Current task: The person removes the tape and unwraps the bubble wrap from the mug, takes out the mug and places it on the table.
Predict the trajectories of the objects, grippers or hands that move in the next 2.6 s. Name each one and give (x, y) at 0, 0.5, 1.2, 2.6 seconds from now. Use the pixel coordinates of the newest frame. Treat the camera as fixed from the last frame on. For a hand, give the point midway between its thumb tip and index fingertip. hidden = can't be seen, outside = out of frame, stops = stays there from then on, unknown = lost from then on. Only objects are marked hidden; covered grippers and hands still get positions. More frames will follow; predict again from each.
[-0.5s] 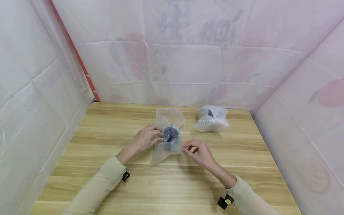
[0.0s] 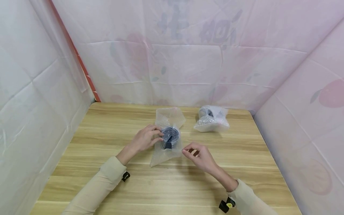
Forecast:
bubble wrap sheet: (169, 138) (169, 139) (169, 142) (170, 148)
right hand: (188, 154) (188, 158) (185, 162) (184, 169)

